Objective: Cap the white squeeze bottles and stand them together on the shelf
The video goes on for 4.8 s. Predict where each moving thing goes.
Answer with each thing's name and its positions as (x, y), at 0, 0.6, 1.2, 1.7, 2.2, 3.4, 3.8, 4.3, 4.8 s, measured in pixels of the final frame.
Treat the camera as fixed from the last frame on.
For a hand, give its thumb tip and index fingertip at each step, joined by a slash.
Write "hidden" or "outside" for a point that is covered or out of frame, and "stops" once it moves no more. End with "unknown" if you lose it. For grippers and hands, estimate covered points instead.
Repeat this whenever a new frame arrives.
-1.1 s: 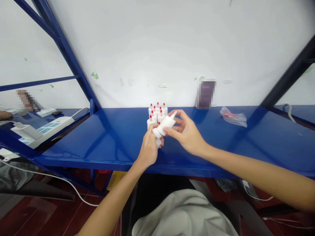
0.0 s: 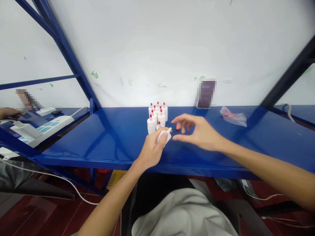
white squeeze bottle: (164, 137) (172, 144) (164, 140) (163, 140) (163, 140) (162, 141) stops
small red cap: hidden hidden hidden hidden hidden (180, 127) (179, 127) (172, 136) (170, 139)
left hand: (167, 132)/(172, 133) (175, 145)/(174, 141) (168, 140)/(166, 139) (169, 141)/(167, 140) (169, 140)/(167, 142) (169, 141)/(166, 144) stops
right hand: (174, 137)/(173, 126) (180, 128)/(179, 129) (173, 138)/(174, 138) (176, 138)/(176, 137) (174, 139)/(175, 143) (183, 129)/(181, 127) (181, 129)/(180, 129) (171, 138)/(173, 137) (172, 140)/(172, 140)

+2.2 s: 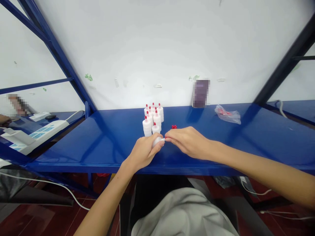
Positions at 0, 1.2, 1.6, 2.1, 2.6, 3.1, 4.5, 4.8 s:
white squeeze bottle: (157, 142) (157, 143) (157, 143) (157, 142) (156, 143) (156, 142) (146, 140) (153, 143)
small red cap: hidden (175, 127) (175, 127) (166, 138) (165, 140) hidden hidden hidden
left hand: (163, 141)/(163, 143) (164, 142)/(162, 145) (164, 142)/(162, 145) (163, 142)/(162, 145) (162, 141)/(161, 146) (158, 137)/(157, 148) (150, 137)/(148, 143) (152, 135)/(157, 146)
right hand: (168, 140)/(169, 144) (178, 129)/(177, 127) (177, 130)/(175, 129) (165, 140)/(167, 139) (166, 142)/(167, 141) (160, 136)/(169, 142) (167, 114)/(172, 119) (175, 129)/(179, 127)

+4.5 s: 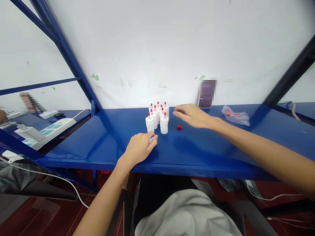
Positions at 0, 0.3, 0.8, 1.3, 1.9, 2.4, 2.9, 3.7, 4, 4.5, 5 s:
white squeeze bottle: (152, 139) (159, 143) (163, 142) (162, 143) (159, 137) hidden hidden (156, 135) stops
left hand: (156, 137)/(154, 143) (159, 135)/(163, 146) (163, 134)/(166, 145) (162, 134)/(163, 148) (149, 133)/(153, 142) (151, 130)/(156, 140) (150, 128)/(157, 135) (138, 125)/(146, 131) (143, 127)/(150, 137) (150, 131)/(155, 140) (152, 130)/(157, 141)
right hand: (173, 114)/(178, 119) (181, 129)/(185, 127) (182, 128)/(185, 130) (165, 139)/(165, 145) (161, 131)/(165, 133) (154, 133)/(157, 139) (153, 140)/(155, 144) (159, 123)/(162, 127) (153, 129)/(160, 134) (181, 129)/(181, 129) (180, 129)/(177, 131)

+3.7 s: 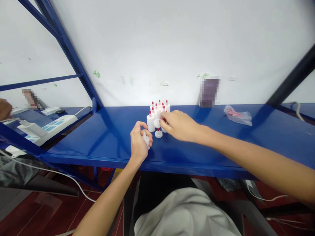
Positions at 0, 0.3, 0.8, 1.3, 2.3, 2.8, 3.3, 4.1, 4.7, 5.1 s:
white squeeze bottle: (147, 140) (147, 139) (151, 139) (153, 139) (157, 135) (156, 132) (158, 119) hidden hidden hidden
white squeeze bottle: hidden hidden hidden hidden hidden hidden (148, 140) (150, 143) (151, 141) (156, 120)
small red cap: (178, 126) (178, 126) (178, 126) (177, 126) hidden hidden (162, 115) hidden hidden hidden
left hand: (139, 122)/(146, 129) (143, 125)/(150, 135) (150, 128)/(155, 137) (153, 127)/(157, 138) (154, 127)/(162, 134) (159, 136)/(162, 133) (145, 124)/(151, 128) (152, 132)/(153, 127) (152, 134)/(152, 127) (146, 127)/(148, 125)
right hand: (160, 120)/(163, 125) (154, 126)/(161, 132) (182, 127)/(181, 127) (181, 127)/(177, 130) (160, 140)/(155, 146) (157, 142)/(152, 143) (162, 121)/(159, 124) (153, 138)/(150, 133) (154, 139)/(147, 136) (162, 115)/(156, 114)

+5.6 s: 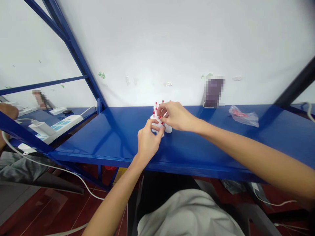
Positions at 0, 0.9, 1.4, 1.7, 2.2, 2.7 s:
white squeeze bottle: (158, 124) (158, 140) (161, 146) (163, 148) stops
left hand: (164, 127)/(159, 124) (159, 122)/(159, 125) (155, 120)/(163, 126) (154, 120)/(165, 128) (159, 122)/(164, 128) (158, 124)/(163, 130)
right hand: (165, 119)/(159, 118) (163, 128)/(162, 130) (164, 145)/(162, 144) (164, 152)/(165, 145) (160, 149)/(162, 141) (161, 148)/(164, 145)

